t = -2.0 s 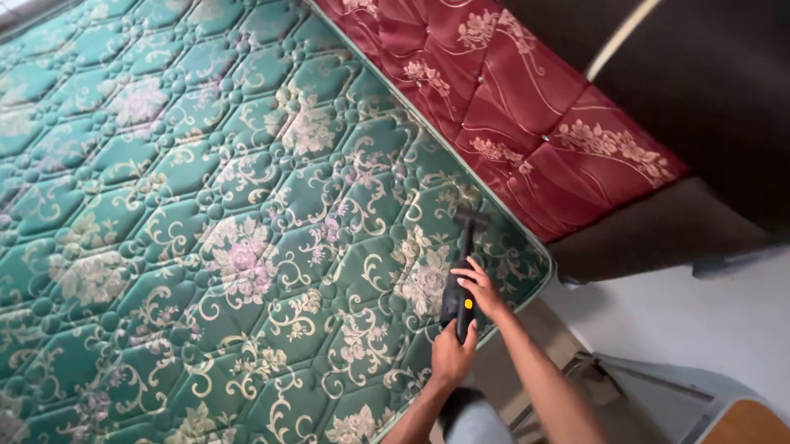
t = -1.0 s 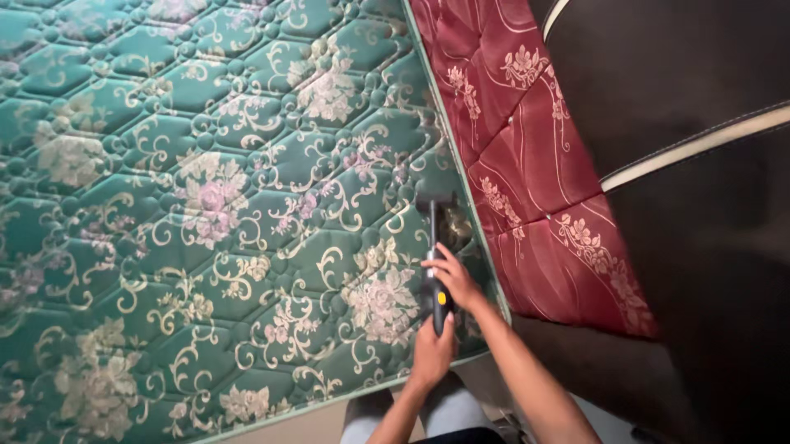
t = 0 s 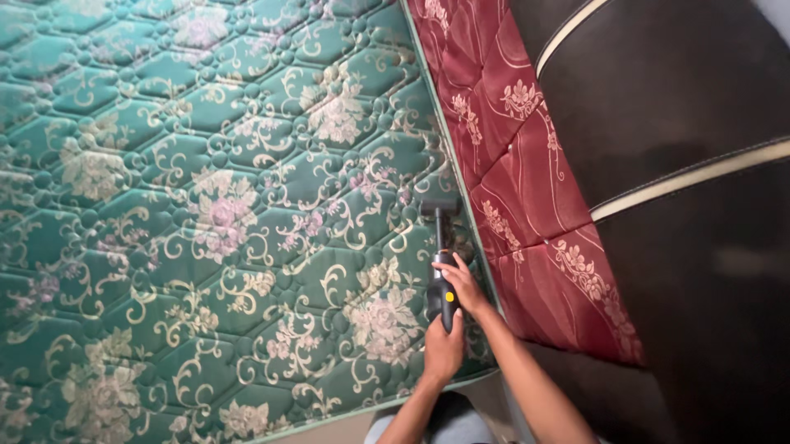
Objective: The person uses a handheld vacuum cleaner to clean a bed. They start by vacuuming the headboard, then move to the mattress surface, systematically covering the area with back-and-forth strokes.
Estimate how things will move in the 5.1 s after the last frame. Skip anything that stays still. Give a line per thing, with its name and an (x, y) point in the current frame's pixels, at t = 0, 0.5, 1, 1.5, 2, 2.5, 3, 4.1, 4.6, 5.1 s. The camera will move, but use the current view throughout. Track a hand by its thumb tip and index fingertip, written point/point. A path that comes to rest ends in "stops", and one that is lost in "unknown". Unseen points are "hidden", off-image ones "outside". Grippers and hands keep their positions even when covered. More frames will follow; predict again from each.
black handheld vacuum cleaner: (441, 286) (422, 298) (415, 276) (411, 239) (413, 207) (414, 209) (415, 201) (417, 182) (421, 173) (425, 211)
left hand: (458, 313)/(460, 327) (427, 323)/(424, 332) (423, 306)/(425, 324) (426, 270)/(421, 274) (427, 224)/(431, 239) (442, 244)/(435, 243) (435, 220)/(434, 227) (441, 204)/(440, 212) (445, 192)/(442, 201) (447, 237)/(443, 245)
right hand: (447, 273)/(436, 267) (425, 289)/(419, 276) (420, 276)/(412, 271) (414, 236)/(413, 218) (420, 200)/(409, 200) (423, 200)/(408, 204) (428, 192)/(407, 197) (430, 168)/(410, 177) (438, 162)/(424, 151) (441, 200)/(424, 196)

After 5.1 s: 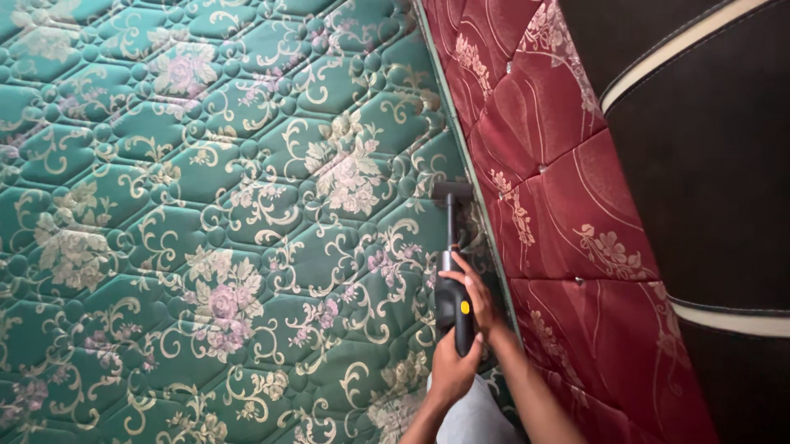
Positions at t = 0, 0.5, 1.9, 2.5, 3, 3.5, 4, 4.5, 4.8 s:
black handheld vacuum cleaner: (452, 292) (453, 239) (468, 315) (476, 272) (480, 296) (479, 281) (471, 237) (467, 233) (476, 268)
left hand: (480, 335)/(475, 340) (479, 273)/(475, 282) (447, 332)/(443, 340) (462, 292)/(456, 299) (462, 323)/(456, 326) (461, 308)/(457, 311) (457, 258)/(456, 258) (451, 256)/(446, 261) (456, 298)/(453, 300)
right hand: (471, 278)/(449, 267) (468, 221)/(444, 220) (442, 281)/(449, 280) (453, 242)/(469, 242) (453, 267)/(469, 267) (452, 246)/(470, 246) (452, 206)/(458, 207) (447, 209)/(455, 205) (456, 239)/(470, 235)

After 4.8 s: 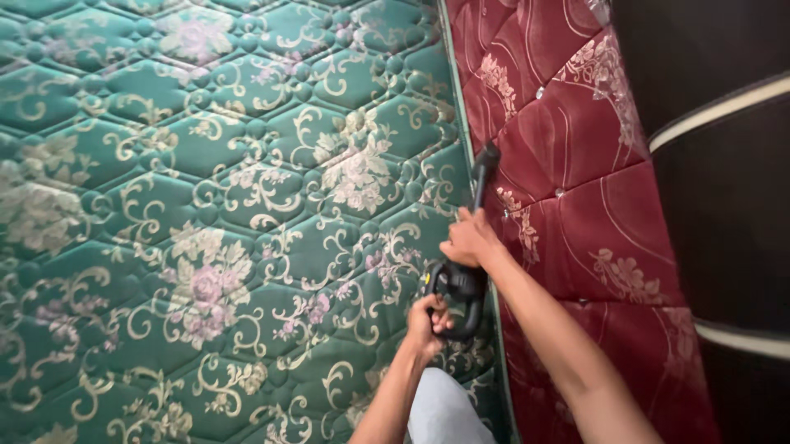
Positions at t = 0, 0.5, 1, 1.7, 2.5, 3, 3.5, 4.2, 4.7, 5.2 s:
black handheld vacuum cleaner: (462, 276) (453, 329) (456, 303) (460, 238) (460, 315) (469, 276) (468, 218) (473, 307) (481, 312) (485, 225)
left hand: (439, 303)/(436, 304) (425, 362)/(420, 368) (433, 334)/(427, 340) (439, 259)/(436, 265) (432, 346)/(428, 351) (443, 317)/(439, 320) (448, 243)/(446, 245) (442, 335)/(442, 335) (448, 340)/(447, 336) (460, 253)/(459, 254)
right hand: (445, 247)/(458, 245) (442, 298)/(449, 297) (445, 272)/(450, 271) (447, 204)/(448, 199) (445, 277)/(453, 275) (446, 238)/(460, 241) (446, 179)/(452, 180) (447, 266)/(461, 265) (452, 267)/(467, 261) (457, 178)/(468, 180)

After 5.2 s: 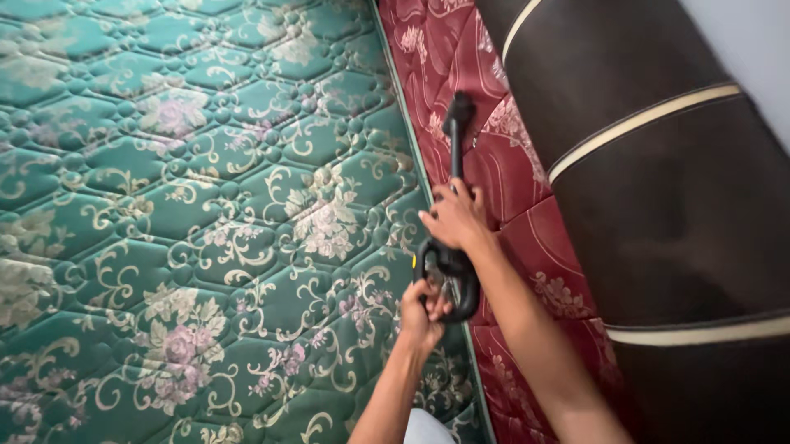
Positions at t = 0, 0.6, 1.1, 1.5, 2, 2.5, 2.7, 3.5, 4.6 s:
black handheld vacuum cleaner: (452, 257) (457, 261) (476, 357) (464, 274) (448, 202) (456, 302) (462, 355) (467, 356) (480, 440)
left hand: (431, 284)/(430, 285) (432, 302)/(429, 305) (438, 403)/(436, 402) (438, 321)/(434, 322) (428, 234)/(427, 234) (428, 333)/(423, 334) (429, 381)/(424, 387) (438, 385)/(431, 396) outside
right hand: (421, 216)/(432, 217) (428, 219)/(442, 220) (444, 303)/(456, 311) (437, 224)/(447, 232) (424, 157)/(428, 156) (437, 255)/(439, 248) (441, 303)/(447, 295) (450, 306)/(454, 295) (449, 388)/(463, 375)

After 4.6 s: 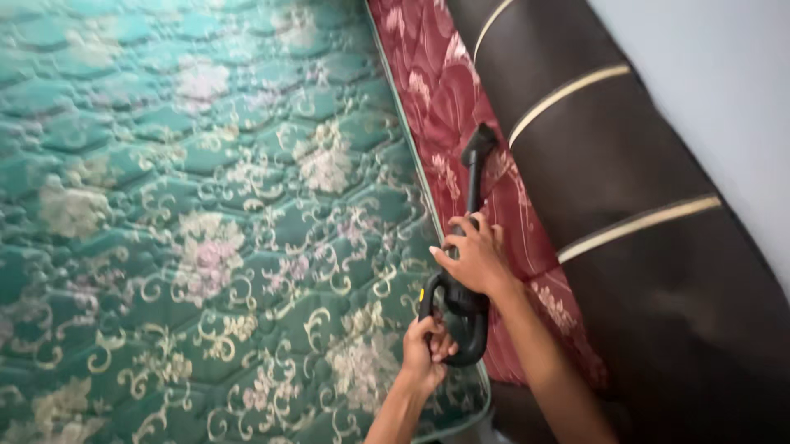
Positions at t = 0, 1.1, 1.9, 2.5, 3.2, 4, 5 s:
black handheld vacuum cleaner: (463, 295) (457, 319) (440, 301) (440, 318) (436, 313) (436, 305) (436, 370)
left hand: (437, 324)/(434, 325) (433, 348)/(432, 347) (420, 328)/(417, 331) (419, 348)/(417, 348) (415, 340)/(412, 340) (420, 328)/(416, 329) (417, 401)/(412, 402)
right hand: (435, 255)/(447, 251) (435, 278)/(441, 274) (422, 266)/(427, 264) (422, 283)/(427, 279) (422, 280)/(425, 278) (423, 276)/(426, 276) (430, 332)/(432, 328)

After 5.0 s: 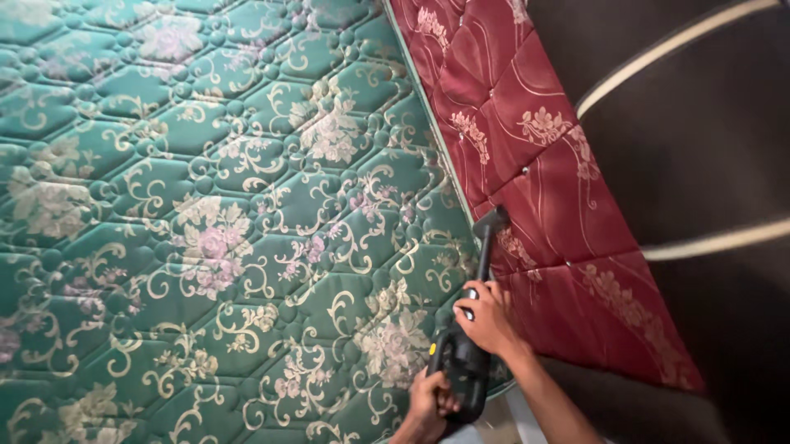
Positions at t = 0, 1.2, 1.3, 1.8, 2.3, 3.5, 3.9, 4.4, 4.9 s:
black handheld vacuum cleaner: (463, 350) (524, 387) (521, 364) (528, 406) (517, 368) (498, 397) (483, 325) (492, 395) (490, 373)
left hand: (444, 381)/(439, 382) (490, 420)/(489, 416) (491, 394)/(487, 394) (496, 434)/(494, 428) (491, 400)/(487, 399) (472, 422)/(466, 429) (464, 352)/(461, 353) (467, 423)/(464, 426) (471, 401)/(468, 405)
right hand: (455, 311)/(457, 307) (511, 348)/(507, 331) (502, 323)/(501, 306) (513, 364)/(511, 348) (497, 316)/(495, 307) (481, 355)/(482, 347) (465, 287)/(465, 280) (476, 356)/(475, 348) (473, 336)/(474, 334)

